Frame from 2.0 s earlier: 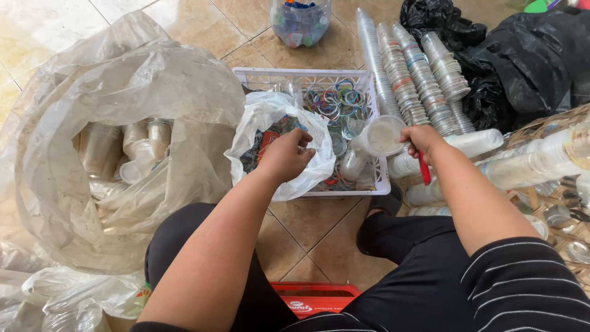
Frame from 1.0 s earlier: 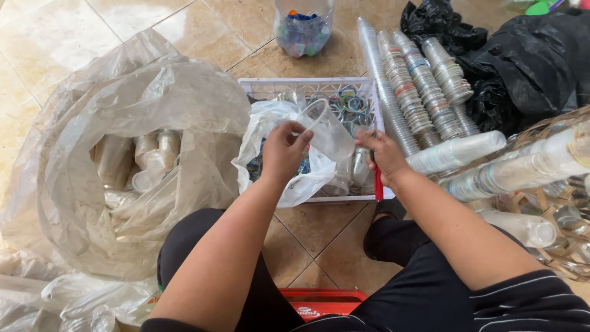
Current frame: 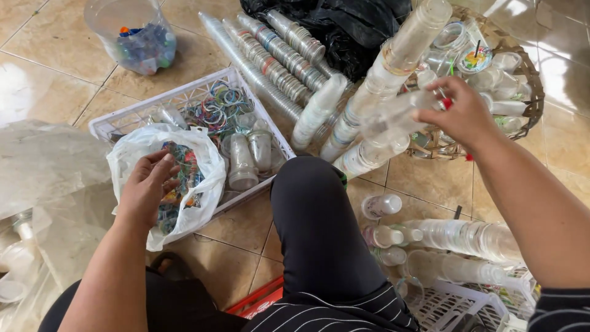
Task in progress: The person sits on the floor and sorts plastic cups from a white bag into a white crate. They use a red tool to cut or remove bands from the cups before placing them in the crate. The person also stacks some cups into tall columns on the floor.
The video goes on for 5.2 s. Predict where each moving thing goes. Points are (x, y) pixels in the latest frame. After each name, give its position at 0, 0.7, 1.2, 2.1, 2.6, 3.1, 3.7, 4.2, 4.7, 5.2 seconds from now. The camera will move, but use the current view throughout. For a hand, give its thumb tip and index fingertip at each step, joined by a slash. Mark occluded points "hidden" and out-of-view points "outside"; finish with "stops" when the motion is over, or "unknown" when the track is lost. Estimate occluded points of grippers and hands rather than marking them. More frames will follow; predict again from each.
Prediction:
red utility knife: (452, 113) (462, 151) (433, 143) (404, 139) (409, 165) (344, 202) (352, 187) (359, 189) (326, 169) (263, 157)
clear plastic cup: (398, 116) (428, 147) (398, 136) (379, 144) (382, 141) (383, 153) (397, 145) (401, 136) (411, 127) hidden
short stack of printed plastic cups: (371, 155) (371, 155) (371, 155) (371, 155) (371, 155) (371, 155) (384, 120) (384, 120) (365, 119) (365, 119)
left hand: (165, 159)/(169, 155) (168, 168)/(168, 163) (171, 166)/(164, 162) (179, 169)/(169, 165) (180, 173)/(171, 169) (175, 186)/(172, 183) (179, 190)/(177, 184) (183, 192)/(179, 188) (191, 189)/(181, 182) (188, 195)/(180, 184)
right hand: (417, 117)/(427, 90) (440, 130)/(450, 125) (405, 129)/(420, 117) (386, 145)/(397, 131) (404, 126)/(408, 127) (362, 184)/(351, 190) (371, 167)/(358, 168) (380, 163)/(367, 169) (318, 179)/(321, 161) (269, 171)/(267, 163)

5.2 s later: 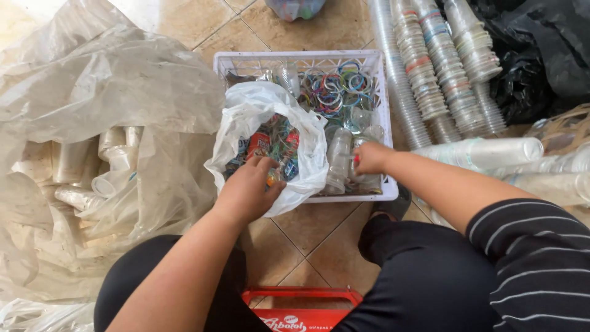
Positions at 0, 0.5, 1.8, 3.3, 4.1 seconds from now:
red utility knife: (357, 160) (342, 167) (377, 175) (415, 164) (379, 169)
nested tall clear cups: (338, 161) (337, 144) (301, 165) (290, 135) (311, 145)
left hand: (280, 186)/(276, 167) (278, 182)/(273, 163) (311, 193)/(283, 132) (243, 130)/(258, 134) (283, 164)/(264, 132)
right hand: (355, 179)/(358, 169) (338, 171)/(345, 165) (335, 150)/(344, 144) (400, 103)/(405, 106) (353, 129)/(355, 135)

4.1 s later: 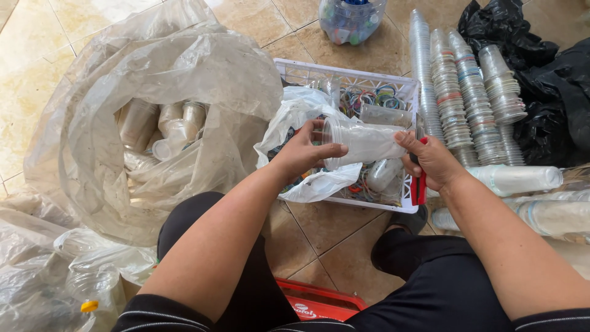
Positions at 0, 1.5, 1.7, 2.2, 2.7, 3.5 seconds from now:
red utility knife: (419, 175) (393, 157) (412, 183) (413, 183) (449, 175) outside
nested tall clear cups: (364, 143) (345, 145) (349, 134) (354, 136) (392, 119) outside
left hand: (347, 149)/(325, 126) (351, 171)/(336, 117) (342, 137)/(310, 115) (330, 126)/(310, 122) (330, 128)/(325, 114) (324, 124)/(330, 118)
right hand: (401, 136)/(400, 143) (366, 153)/(367, 155) (397, 132)/(399, 133) (400, 135)/(393, 136) (442, 117)/(442, 125) outside

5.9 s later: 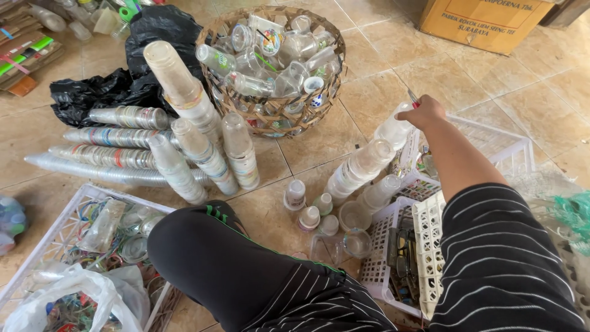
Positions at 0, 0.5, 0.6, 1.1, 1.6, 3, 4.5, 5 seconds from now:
red utility knife: (416, 101) (436, 97) (441, 93) (500, 93) (362, 109) (172, 13) (351, 102) (459, 114)
nested tall clear cups: (395, 126) (408, 121) (410, 118) (432, 92) (291, 106) (97, 230) (293, 102) (424, 117)
clear plastic cup: hidden hidden hidden (452, 79) (323, 85) (177, 53) (148, 72) (148, 72)
right hand: (397, 117)/(416, 107) (416, 107)/(435, 100) (418, 102)/(438, 98) (470, 62)/(492, 54) (358, 68)/(360, 68) (159, 40)/(169, 18) (320, 83)/(324, 51) (433, 101)/(457, 82)

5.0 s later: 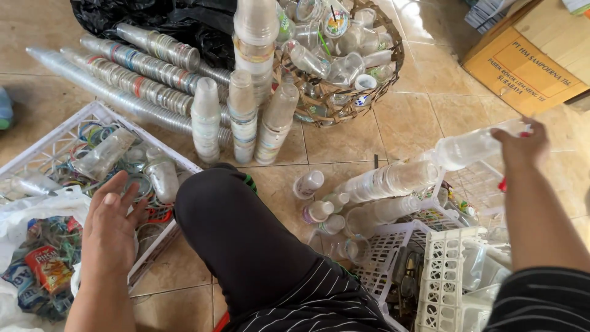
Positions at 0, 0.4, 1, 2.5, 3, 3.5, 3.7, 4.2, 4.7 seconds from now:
red utility knife: (516, 152) (454, 151) (400, 104) (364, 83) (297, 165) (278, 174) (285, 173) (293, 169) (222, 157)
nested tall clear cups: (479, 145) (432, 161) hidden hidden hidden hidden hidden hidden hidden
translucent plastic cup: hidden hidden hidden (317, 46) (272, 170) (262, 169) (271, 168) (279, 166) hidden
left hand: (109, 200)/(120, 177) (112, 204)/(122, 185) (69, 218)/(77, 196) (64, 266)/(52, 252) (80, 262)/(70, 253) (91, 262)/(80, 253) (91, 260)/(82, 252) (94, 260)/(82, 251) (92, 258)/(77, 247)
right hand: (495, 133)/(525, 121) (434, 156)/(454, 144) (376, 84)/(377, 78) (345, 53)/(366, 34) (281, 169)/(295, 157) (270, 179)/(278, 164) (278, 176)/(293, 164) (285, 173)/(306, 163) (192, 160)/(194, 155)

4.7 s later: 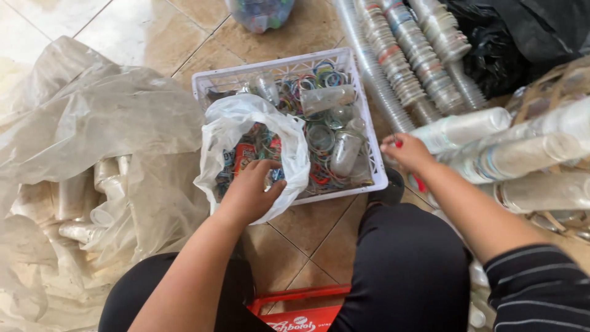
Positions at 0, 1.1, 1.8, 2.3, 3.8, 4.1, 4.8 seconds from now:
red utility knife: (410, 166) (338, 107) (420, 137) (391, 156) hidden outside outside
dirt-stained clear cup: (327, 99) (316, 92) (351, 108) (312, 139) hidden outside outside
left hand: (282, 185)/(277, 166) (287, 211)/(282, 185) (288, 180)/(278, 159) (293, 174)/(258, 129) (246, 145)/(260, 138) (251, 152)/(262, 144) (252, 154)/(264, 147)
right hand: (383, 148)/(386, 143) (336, 111)/(346, 93) (393, 85)/(406, 90) (364, 109)/(365, 110) unknown

